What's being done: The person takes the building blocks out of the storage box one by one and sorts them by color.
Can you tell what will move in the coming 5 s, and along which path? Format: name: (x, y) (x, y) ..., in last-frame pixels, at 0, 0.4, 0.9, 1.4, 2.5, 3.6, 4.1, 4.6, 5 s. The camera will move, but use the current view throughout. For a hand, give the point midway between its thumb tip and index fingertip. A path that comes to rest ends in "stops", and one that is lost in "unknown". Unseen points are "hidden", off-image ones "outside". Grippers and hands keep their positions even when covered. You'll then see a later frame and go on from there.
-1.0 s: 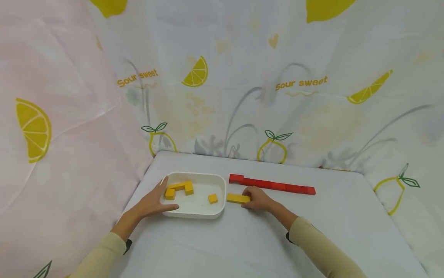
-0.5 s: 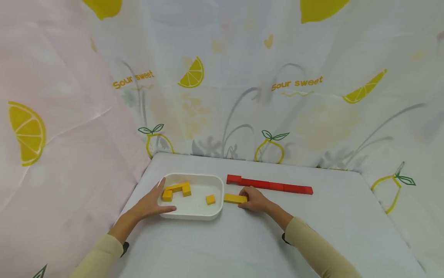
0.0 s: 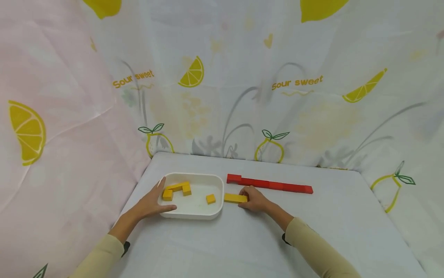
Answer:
yellow cube block: (187, 189) (187, 189) (187, 189) (187, 189) (187, 189) hidden (187, 192) (182, 204) (182, 204)
right hand: (235, 202) (235, 202) (235, 199) (223, 189) (186, 190) (176, 192) (178, 194) (174, 194) (178, 190)

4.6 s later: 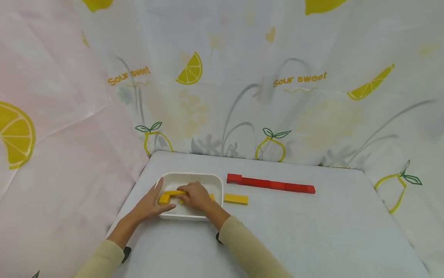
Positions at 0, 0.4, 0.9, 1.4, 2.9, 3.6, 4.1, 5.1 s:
long yellow block: (176, 193) (179, 194) (180, 193) (182, 191) (223, 183) (262, 197) (264, 204) (262, 205)
right hand: (172, 195) (177, 191) (181, 197) (181, 193) (222, 185) (260, 198) (263, 206) (260, 207)

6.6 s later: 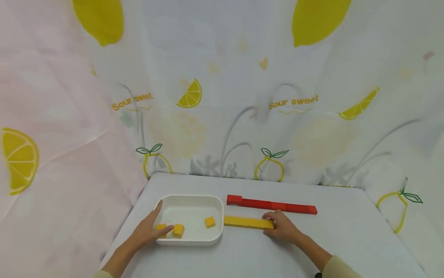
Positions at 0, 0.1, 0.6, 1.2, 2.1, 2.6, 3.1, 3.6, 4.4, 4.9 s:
yellow cube block: (178, 230) (178, 230) (178, 230) (178, 230) (179, 221) (181, 221) (181, 221) (182, 217) (216, 211) (236, 221)
right hand: (259, 227) (259, 225) (229, 225) (174, 226) (170, 227) (173, 227) (172, 228) (173, 221) (205, 216) (225, 224)

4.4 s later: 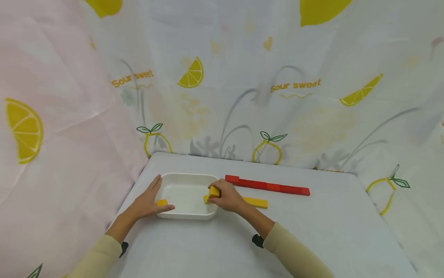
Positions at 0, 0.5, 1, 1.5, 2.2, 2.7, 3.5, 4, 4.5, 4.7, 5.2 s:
yellow cube block: (214, 192) (233, 200) (256, 204) (270, 203) (277, 202) (275, 203) stops
right hand: (203, 195) (223, 203) (247, 207) (261, 206) (269, 205) (267, 206) (265, 206) (264, 206) (263, 206) (263, 206) (269, 203)

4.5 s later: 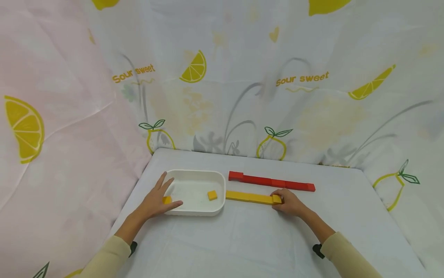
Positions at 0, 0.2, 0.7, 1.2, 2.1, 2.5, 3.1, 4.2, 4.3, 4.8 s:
yellow cube block: (168, 200) (168, 200) (168, 200) (168, 200) (168, 200) (168, 200) (168, 200) (173, 200) (173, 199) (177, 198)
right hand: (268, 203) (268, 203) (274, 200) (248, 194) (198, 198) (187, 198) (166, 202) (164, 202) (164, 201) (168, 201)

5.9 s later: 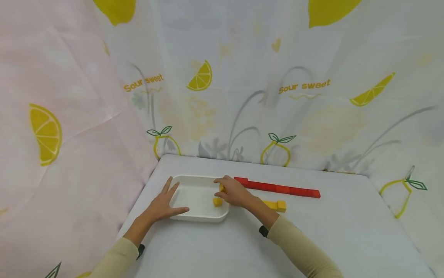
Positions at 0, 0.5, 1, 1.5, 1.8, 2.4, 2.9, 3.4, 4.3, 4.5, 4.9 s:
yellow cube block: (222, 188) (250, 190) (256, 194) (264, 197) (274, 196) (291, 197) (295, 203) (292, 205) stops
right hand: (210, 191) (239, 197) (244, 200) (255, 202) (263, 201) (281, 202) (285, 208) (282, 210) stops

